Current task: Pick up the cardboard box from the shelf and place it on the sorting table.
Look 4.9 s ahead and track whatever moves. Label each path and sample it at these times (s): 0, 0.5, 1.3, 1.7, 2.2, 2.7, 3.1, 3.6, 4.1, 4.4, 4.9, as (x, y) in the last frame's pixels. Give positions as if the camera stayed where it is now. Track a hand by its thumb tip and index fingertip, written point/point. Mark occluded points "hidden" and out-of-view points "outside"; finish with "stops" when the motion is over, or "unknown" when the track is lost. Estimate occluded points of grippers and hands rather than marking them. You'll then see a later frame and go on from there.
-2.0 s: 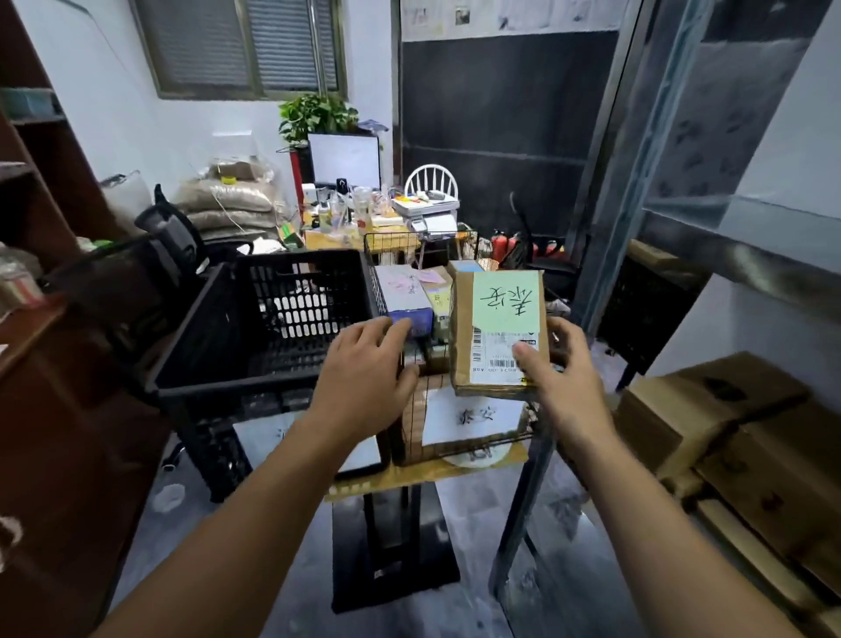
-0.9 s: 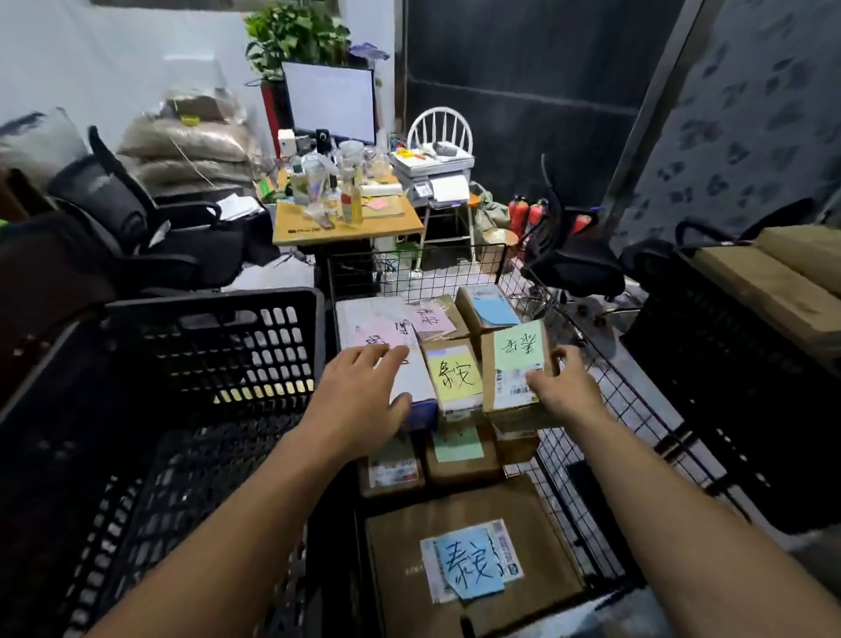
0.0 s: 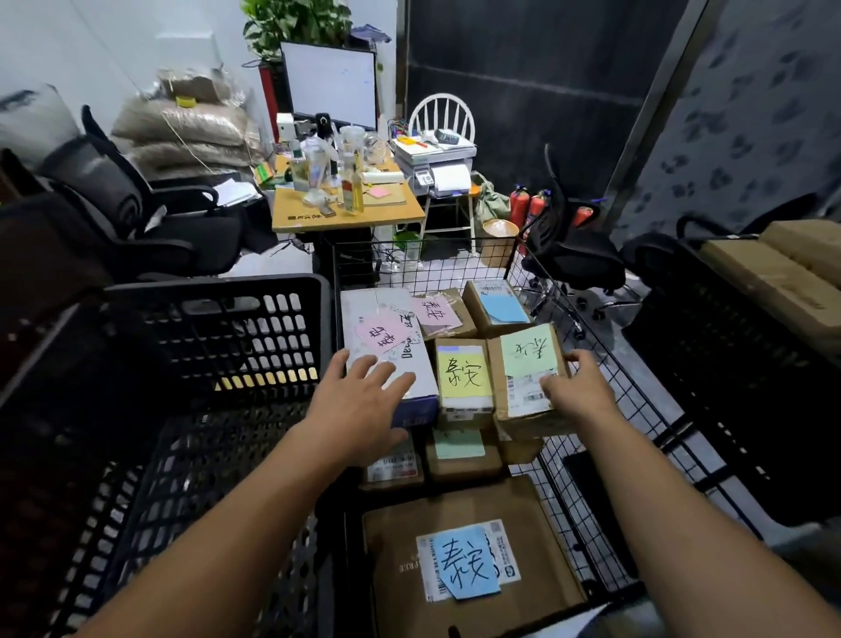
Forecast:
left hand: (413, 421)/(415, 363) (412, 421)/(414, 361) (411, 414)/(412, 360) (407, 412)/(411, 363) (414, 420)/(425, 365) outside unknown
right hand: (550, 380)/(563, 359) (546, 372)/(553, 348) (478, 381)/(486, 358) (483, 379)/(492, 356) (533, 455)/(560, 424) outside unknown

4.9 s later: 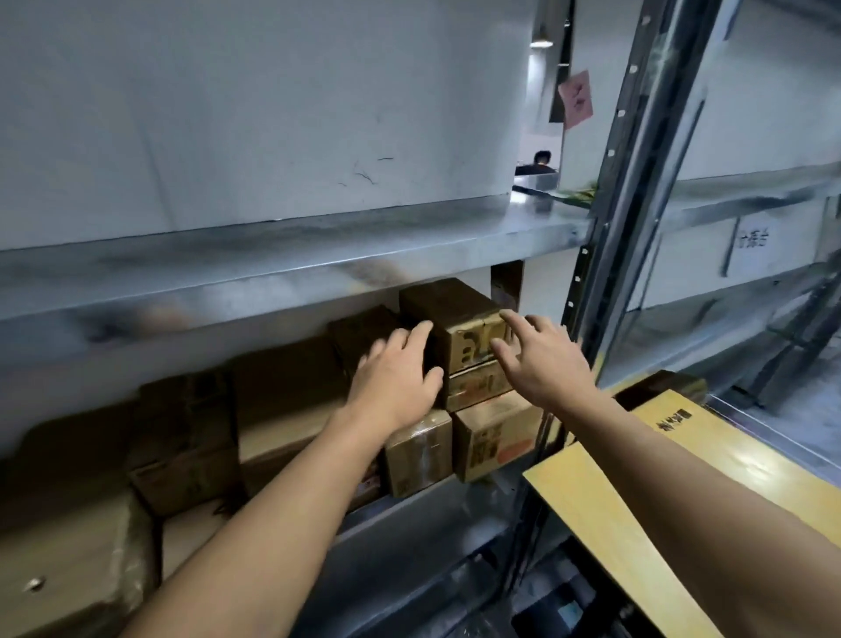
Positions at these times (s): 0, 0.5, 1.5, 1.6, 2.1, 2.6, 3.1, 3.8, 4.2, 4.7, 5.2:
creased cardboard box with yellow-green note: (456, 320) (458, 323) (419, 442) (445, 429) (405, 433) outside hidden hidden hidden hidden hidden
left hand: (440, 362)/(427, 314) (475, 356)/(449, 314) (437, 502)/(411, 457) (422, 503)/(403, 460) (408, 495)/(357, 454) outside unknown
right hand: (491, 336)/(502, 308) (502, 309)/(494, 307) (484, 482)/(457, 431) (497, 469)/(477, 424) (493, 436)/(470, 390) (187, 637)/(189, 531) unknown

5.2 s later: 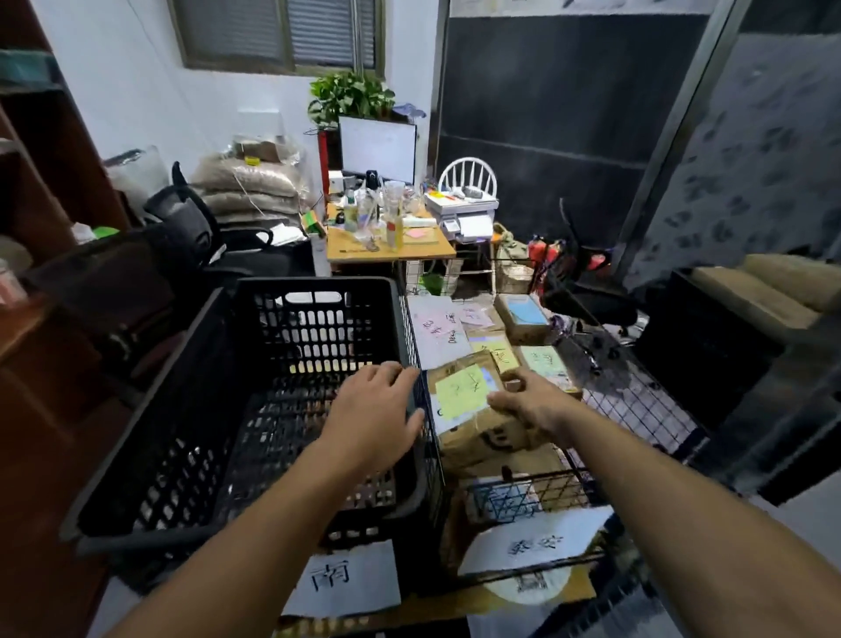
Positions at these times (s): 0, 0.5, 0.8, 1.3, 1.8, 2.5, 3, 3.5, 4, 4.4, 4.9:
creased cardboard box with yellow-green note: (473, 408) (452, 414) (448, 419) stops
long cardboard box with pale pink note: outside outside outside outside outside outside outside outside outside (522, 599) (270, 343)
left hand: (424, 403)/(415, 359) (419, 385)/(406, 355) (417, 383)/(408, 353) (439, 343)/(430, 309) (602, 461)/(612, 413) outside outside outside outside outside/(452, 544) (190, 401)/(190, 358)
right hand: (486, 396)/(499, 384) (469, 418)/(475, 393) (461, 429)/(470, 392) (479, 383)/(490, 377) (696, 581)/(739, 556) outside outside outside outside outside/(587, 600) (297, 379)/(338, 349)

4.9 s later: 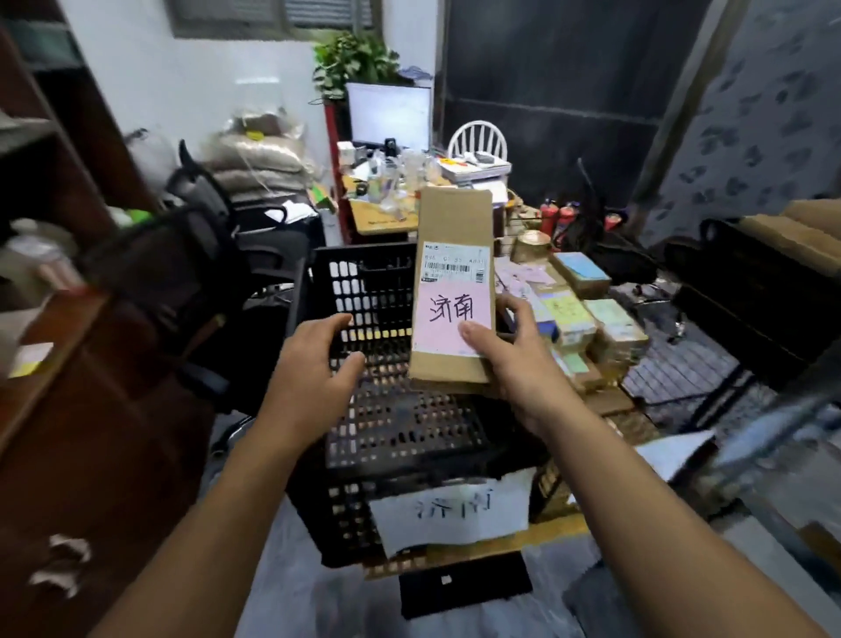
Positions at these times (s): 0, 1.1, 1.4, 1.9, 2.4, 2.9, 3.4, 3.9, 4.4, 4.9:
long cardboard box with pale pink note: (453, 289) (342, 356) (341, 354) (341, 355) (345, 368) stops
left hand: (357, 352)/(344, 314) (321, 315)/(307, 286) (320, 315)/(307, 287) (318, 314)/(305, 285) (340, 307)/(341, 274) (533, 382)/(548, 334) outside outside outside outside
right hand: (460, 324)/(484, 298) (350, 383)/(363, 360) (351, 379)/(362, 356) (354, 378)/(369, 356) (393, 339)/(413, 320) (635, 478)/(678, 458) outside outside outside outside

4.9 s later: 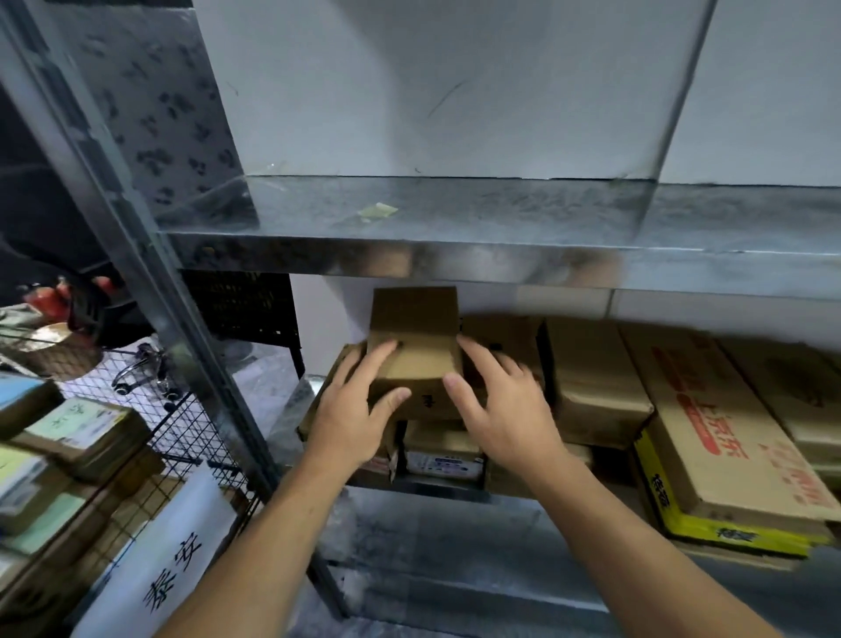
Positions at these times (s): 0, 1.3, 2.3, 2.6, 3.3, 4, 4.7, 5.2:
small cardboard box with pale pink note: (414, 346) (475, 389) (375, 452) (199, 503) outside outside outside outside
left hand: (404, 385)/(392, 338) (424, 435)/(408, 400) (331, 525)/(296, 469) (121, 613)/(74, 555) unknown
right hand: (450, 371)/(459, 332) (526, 425)/(541, 386) (391, 487)/(437, 420) (212, 546)/(261, 446) outside outside outside outside

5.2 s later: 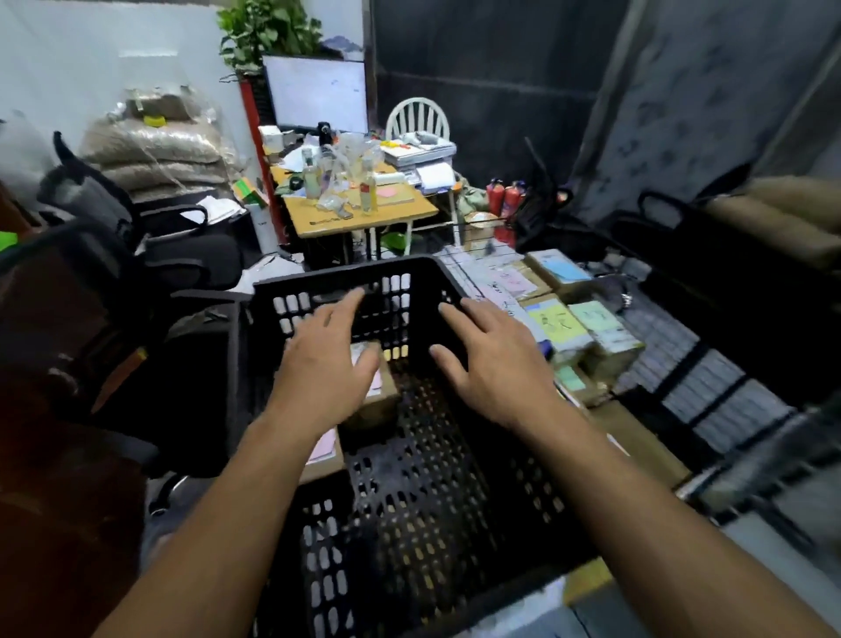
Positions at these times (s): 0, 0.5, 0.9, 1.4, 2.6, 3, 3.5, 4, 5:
taped cardboard box with bright pink note: outside outside outside outside outside outside outside outside (497, 339)
left hand: (377, 338)/(357, 285) (728, 415)/(723, 354) outside outside outside outside outside outside (386, 402)/(372, 362)
right hand: (435, 343)/(445, 306) outside outside outside outside outside outside outside (535, 366)/(548, 320)

